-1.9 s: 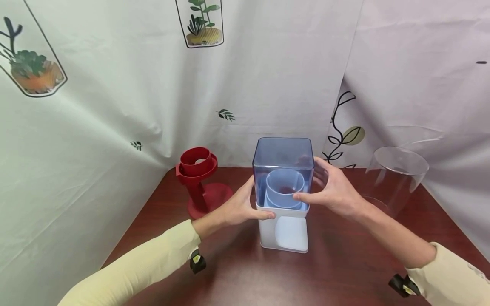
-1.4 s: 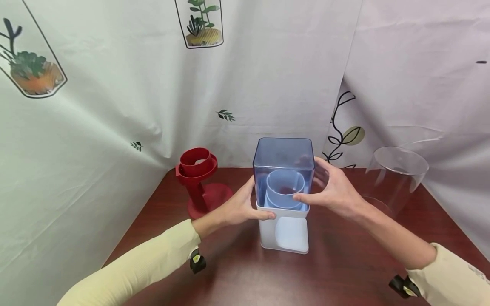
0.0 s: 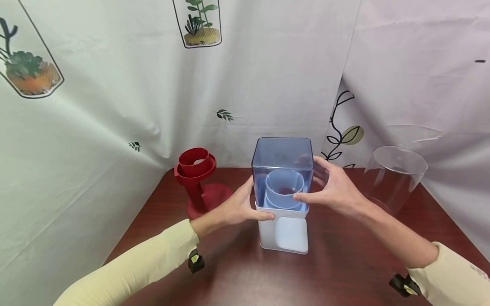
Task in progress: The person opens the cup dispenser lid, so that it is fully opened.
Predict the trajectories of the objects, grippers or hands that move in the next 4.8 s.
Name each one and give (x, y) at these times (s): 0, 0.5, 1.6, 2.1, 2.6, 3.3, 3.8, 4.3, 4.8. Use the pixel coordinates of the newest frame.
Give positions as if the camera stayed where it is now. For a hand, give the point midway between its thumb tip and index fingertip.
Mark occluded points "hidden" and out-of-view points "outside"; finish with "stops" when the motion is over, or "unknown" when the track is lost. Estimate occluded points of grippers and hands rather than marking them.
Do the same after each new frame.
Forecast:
translucent blue square lid: (283, 173) (284, 173) (284, 170) (289, 168) (297, 164) (305, 156) (315, 158) (322, 156) (328, 156)
right hand: (294, 179) (295, 180) (298, 173) (303, 172) (308, 167) (316, 162) (325, 164) (332, 163) (337, 164)

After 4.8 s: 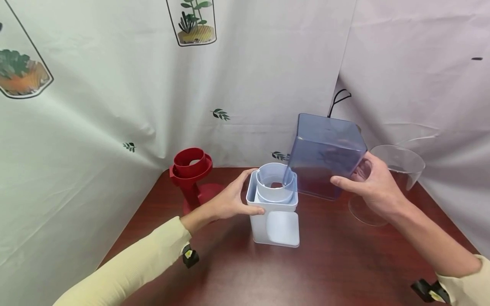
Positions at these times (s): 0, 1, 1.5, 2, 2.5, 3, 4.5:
white cup dispenser base: (274, 207) (261, 196) (257, 192) (254, 190) (253, 189) (251, 189) (249, 186)
translucent blue square lid: (325, 156) (332, 165) (324, 172) (316, 179) (311, 189) (309, 194) (316, 193)
left hand: (259, 191) (246, 183) (243, 179) (240, 177) (238, 176) (237, 176) (234, 173)
right hand: (334, 164) (343, 171) (334, 178) (327, 185) (322, 191) (321, 195) (325, 197)

